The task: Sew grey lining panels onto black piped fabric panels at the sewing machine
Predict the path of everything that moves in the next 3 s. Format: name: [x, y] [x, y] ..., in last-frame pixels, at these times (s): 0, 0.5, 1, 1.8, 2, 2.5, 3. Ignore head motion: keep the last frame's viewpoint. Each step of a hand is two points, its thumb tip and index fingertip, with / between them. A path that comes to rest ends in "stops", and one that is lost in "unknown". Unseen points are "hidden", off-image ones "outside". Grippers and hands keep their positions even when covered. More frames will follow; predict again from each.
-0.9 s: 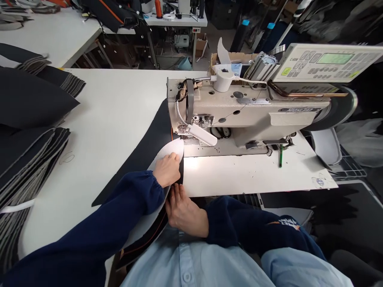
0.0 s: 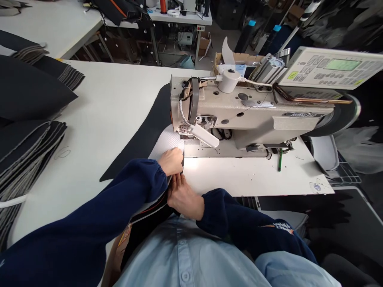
black panel with orange piping: [144, 139] [144, 130] [143, 125] [140, 116] [140, 117] [140, 113] [132, 117]
grey lining panel: [160, 153] [160, 145] [162, 138] [162, 129] [161, 128] [161, 123] [157, 119]
left hand: [175, 163]/[178, 159] [175, 160]/[178, 157] [175, 157]/[178, 154] [176, 156]/[177, 156] [176, 153]/[177, 156] [171, 154]/[174, 156] [176, 149]/[180, 150]
right hand: [171, 192]/[170, 182] [169, 186]/[169, 178] [170, 180]/[169, 174] [167, 179]/[167, 176] [167, 176]/[167, 173] [170, 167]/[169, 169] [172, 166]/[170, 163]

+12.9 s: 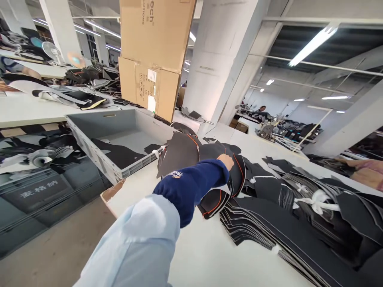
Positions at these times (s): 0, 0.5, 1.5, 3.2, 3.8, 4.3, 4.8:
grey lining panel: hidden hidden [293, 224] outside outside outside hidden

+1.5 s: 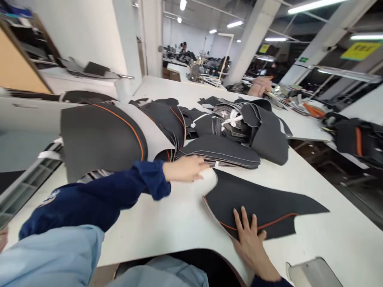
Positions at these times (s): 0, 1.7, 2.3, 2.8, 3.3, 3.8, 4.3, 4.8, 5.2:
black panel with orange piping: [257, 207] [276, 222] [299, 241] [301, 242] [307, 251] [311, 254] [313, 263] [315, 262] [319, 255]
grey lining panel: [218, 148] [267, 269] outside outside outside outside outside outside outside
left hand: [204, 178]/[208, 171] [292, 276]/[305, 272] outside outside outside outside outside outside outside
right hand: [237, 234]/[235, 213] [242, 262]/[241, 254] [256, 286]/[251, 280] [257, 285]/[252, 277] outside outside outside outside outside

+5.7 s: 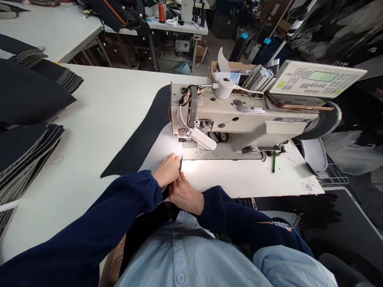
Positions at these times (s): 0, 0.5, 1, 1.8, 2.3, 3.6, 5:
black panel with orange piping: [142, 137] [142, 130] [141, 126] [139, 120] [138, 118] [126, 122] [121, 123]
grey lining panel: [159, 153] [159, 146] [160, 139] [160, 129] [160, 125] [155, 122] [151, 120]
left hand: [174, 167]/[177, 163] [172, 165]/[177, 161] [174, 160]/[177, 159] [173, 156]/[175, 158] [171, 157]/[172, 161] [163, 162]/[171, 162] [170, 158]/[178, 151]
right hand: [170, 189]/[169, 180] [170, 185]/[169, 182] [169, 183]/[166, 179] [165, 177]/[166, 177] [169, 169]/[168, 170] [176, 162]/[174, 159] [181, 158]/[177, 157]

